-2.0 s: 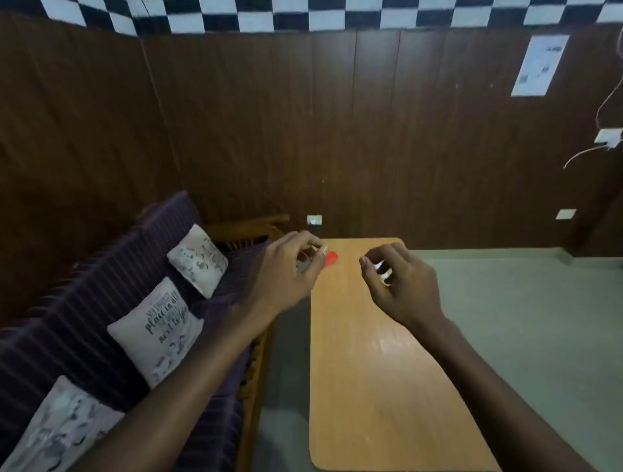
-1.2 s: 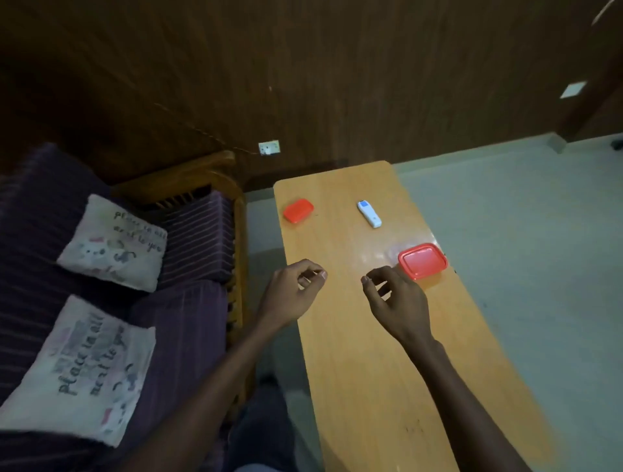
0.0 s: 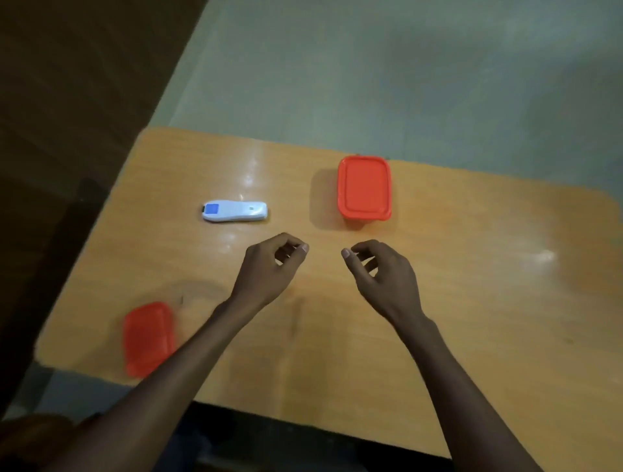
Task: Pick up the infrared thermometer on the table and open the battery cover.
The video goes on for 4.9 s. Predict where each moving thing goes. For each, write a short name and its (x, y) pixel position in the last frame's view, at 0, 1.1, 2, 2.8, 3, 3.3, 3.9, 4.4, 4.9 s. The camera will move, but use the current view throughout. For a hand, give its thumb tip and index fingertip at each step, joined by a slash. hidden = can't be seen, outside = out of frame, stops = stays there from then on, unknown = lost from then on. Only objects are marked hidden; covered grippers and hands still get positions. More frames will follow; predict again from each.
white infrared thermometer: (235, 211) (235, 211) (290, 275) (326, 295) (327, 294) (324, 293) (324, 294) (320, 283) (311, 280)
white battery cover: (253, 211) (253, 211) (305, 297) (322, 322) (322, 322) (319, 322) (319, 318) (327, 308) (325, 304)
left hand: (304, 247)/(305, 253) (248, 309)/(249, 309) (281, 322)/(286, 310) (310, 337)/(304, 308) (310, 337)/(302, 307) (307, 339)/(297, 307) (307, 341)/(291, 312) (309, 330)/(301, 300) (300, 317)/(290, 300)
right hand: (347, 248)/(354, 251) (265, 272)/(276, 250) (278, 335)/(294, 319) (318, 340)/(321, 322) (317, 341)/(320, 321) (314, 341)/(318, 318) (312, 344)/(320, 323) (308, 343)/(321, 316) (305, 344)/(318, 320)

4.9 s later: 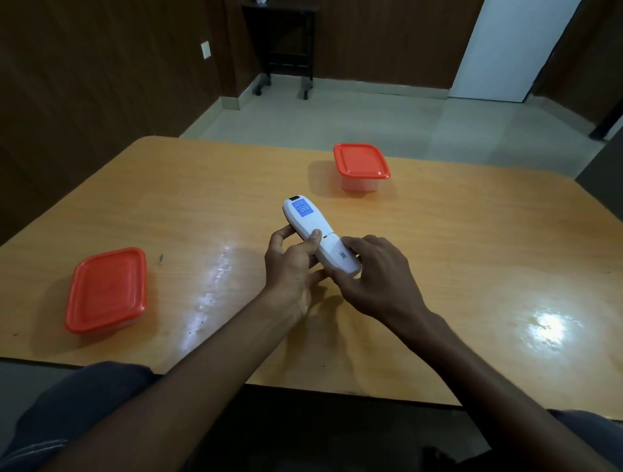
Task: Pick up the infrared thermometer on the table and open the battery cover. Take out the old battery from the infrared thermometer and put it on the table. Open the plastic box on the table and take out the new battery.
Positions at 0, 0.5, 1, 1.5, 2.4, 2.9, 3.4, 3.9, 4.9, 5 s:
white infrared thermometer: (321, 235) (315, 241) (328, 243) (332, 243) (314, 243) (322, 235) (310, 247) (303, 259) (313, 276) (313, 276)
white battery cover: (341, 255) (368, 257) hidden hidden hidden hidden hidden hidden (375, 261) (375, 261)
red battery: hidden (322, 255) (328, 260) (335, 267) (355, 269) (367, 270) stops
red battery: hidden (328, 254) hidden hidden (326, 264) (333, 258) (347, 269) (351, 271) (358, 273) (358, 273)
larger clear plastic box: (360, 179) (360, 179) (360, 179) (360, 179) (360, 179) (360, 179) (360, 179) (360, 179) (333, 188) (322, 213)
larger red lid: (361, 161) (361, 161) (361, 161) (361, 161) (361, 161) (361, 161) (361, 161) (361, 161) (344, 172) (332, 197)
left hand: (321, 235)/(305, 225) (314, 232)/(303, 223) (328, 241)/(317, 224) (331, 238)/(321, 223) (314, 233)/(302, 222) (321, 232)/(307, 221) (307, 235)/(299, 226) (300, 236)/(292, 238) (317, 191)/(320, 211) (302, 184)/(333, 213)
right hand: (331, 266)/(342, 240) (364, 261)/(381, 248) (334, 261)/(330, 259) (331, 264)/(337, 256) (342, 254)/(340, 250) (332, 259)/(340, 247) (347, 272)/(351, 267) (355, 251)/(360, 256) (357, 208)/(354, 194) (340, 227)/(341, 210)

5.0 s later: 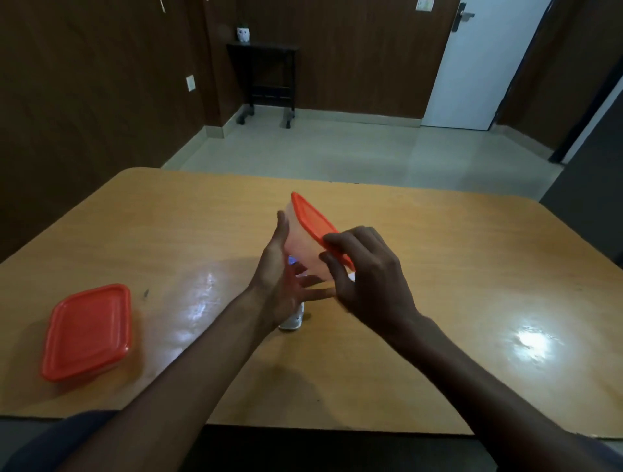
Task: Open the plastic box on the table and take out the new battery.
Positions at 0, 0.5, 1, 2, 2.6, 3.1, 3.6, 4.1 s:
larger clear plastic box: (311, 244) (304, 264) (303, 266) (310, 253) (319, 252) (399, 278) (431, 306) (447, 311)
larger red lid: (320, 229) (315, 235) (317, 233) (341, 218) (371, 239) stops
left hand: (291, 217)/(321, 243) (287, 219)/(334, 241) (290, 223)/(333, 242) (292, 226)/(321, 243) (298, 229)/(329, 240) (361, 274)/(363, 263) (384, 318)/(388, 307) (361, 313)/(350, 300)
right hand: (329, 258)/(330, 241) (330, 281)/(326, 246) (334, 275)/(335, 249) (375, 233)/(372, 225) (395, 255)/(406, 250) (432, 280)/(431, 263) (459, 297)/(468, 285) (355, 301)/(354, 290)

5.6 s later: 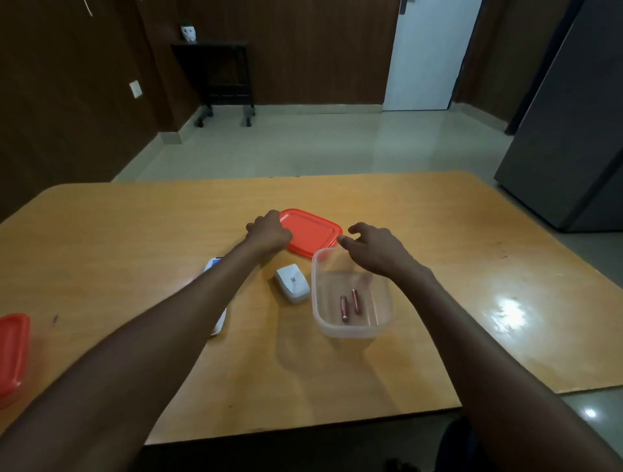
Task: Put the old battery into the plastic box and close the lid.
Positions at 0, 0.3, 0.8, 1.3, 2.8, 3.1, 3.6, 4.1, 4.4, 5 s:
larger clear plastic box: (351, 293) (351, 293) (351, 293) (351, 293) (348, 329) (351, 324) (348, 322) (340, 303) (339, 302) (348, 327)
larger red lid: (308, 233) (313, 228) (354, 248) (361, 296) (351, 301) (353, 296) (350, 294) (338, 275) (337, 274) (352, 302)
left hand: (287, 235)/(278, 219) (288, 225)/(274, 205) (323, 267)/(335, 244) (313, 326)/(339, 320) (320, 344)/(323, 309) (315, 340)/(325, 309) (314, 337)/(321, 312) (311, 318)/(315, 291) (313, 318)/(316, 291) (308, 333)/(320, 312)
right hand: (338, 236)/(351, 232) (333, 235)/(341, 236) (374, 224)/(374, 236) (390, 274)/(383, 264) (386, 268)/(371, 269) (388, 267)/(369, 266) (372, 266)/(367, 266) (365, 298)/(367, 288) (364, 303)/(372, 275) (339, 255)/(344, 262)

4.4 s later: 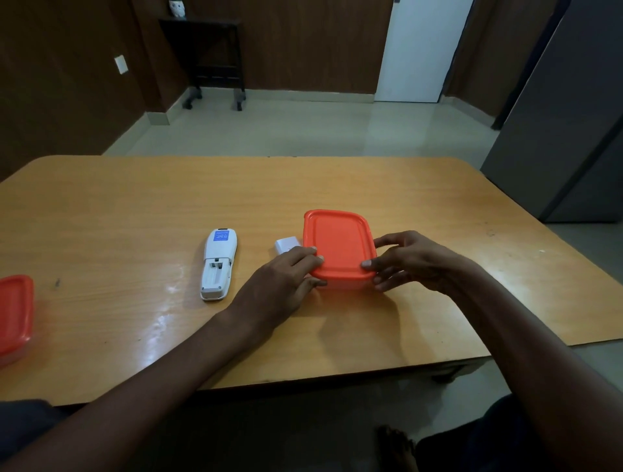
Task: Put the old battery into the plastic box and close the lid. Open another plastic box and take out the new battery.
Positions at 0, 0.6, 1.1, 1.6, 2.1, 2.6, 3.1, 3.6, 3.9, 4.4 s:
larger clear plastic box: (341, 269) (350, 290) (351, 292) (352, 292) (372, 269) (432, 206) (452, 169) stops
larger red lid: (339, 243) (353, 269) (353, 270) (355, 270) (375, 246) (439, 191) (457, 157) stops
small clear plastic box: (14, 329) (14, 329) (14, 329) (14, 329) (14, 329) (14, 329) (14, 329) (14, 329) (14, 329) outside
small red lid: (14, 313) (14, 313) (14, 313) (14, 313) (14, 313) (14, 313) (14, 313) (14, 313) (14, 313) outside
left hand: (317, 283)/(320, 258) (313, 294)/(324, 277) (316, 295)/(326, 276) (321, 300)/(328, 275) (357, 283)/(338, 236) (386, 245)/(364, 214) (387, 242)/(368, 215) (384, 239)/(366, 215) (311, 207)/(302, 197) (11, 298)/(13, 279)
right hand: (365, 269)/(370, 247) (340, 226)/(344, 235) (331, 229)/(339, 222) (321, 238)/(333, 217) (366, 289)/(361, 262) (432, 218)/(445, 223) (452, 175)/(458, 183) (423, 186)/(429, 177) (342, 205)/(350, 196) (89, 325)/(90, 284)

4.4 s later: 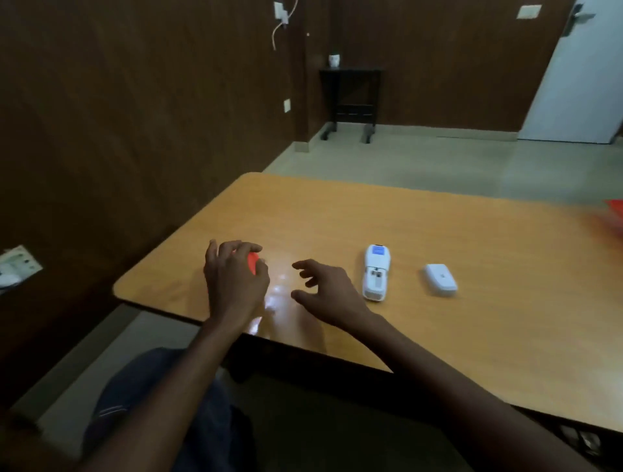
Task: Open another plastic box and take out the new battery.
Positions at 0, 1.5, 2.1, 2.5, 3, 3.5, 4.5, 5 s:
small clear plastic box: (242, 278) (391, 257) (391, 266) (417, 251) (418, 260) (477, 276) (521, 300) (521, 300)
small red lid: (248, 265) (387, 249) (396, 242) (450, 247) (452, 253) stops
green and black battery: hidden hidden hidden (407, 258) (409, 266) (462, 273) (477, 293) (477, 296)
green and black battery: hidden hidden hidden (415, 263) (416, 271) (472, 279) hidden hidden
left hand: (259, 262)/(259, 251) (364, 242)/(400, 251) (378, 246)/(398, 257) (393, 243)/(419, 249) (385, 241)/(415, 256) (438, 278)/(437, 270) (489, 335)/(489, 307) (488, 334)/(480, 307)
right hand: (295, 292)/(295, 265) (391, 285)/(389, 270) (413, 265)/(410, 254) (490, 232)/(486, 229) (479, 268)/(477, 262) (486, 278)/(482, 267) (485, 299)/(491, 302) (479, 297)/(480, 290)

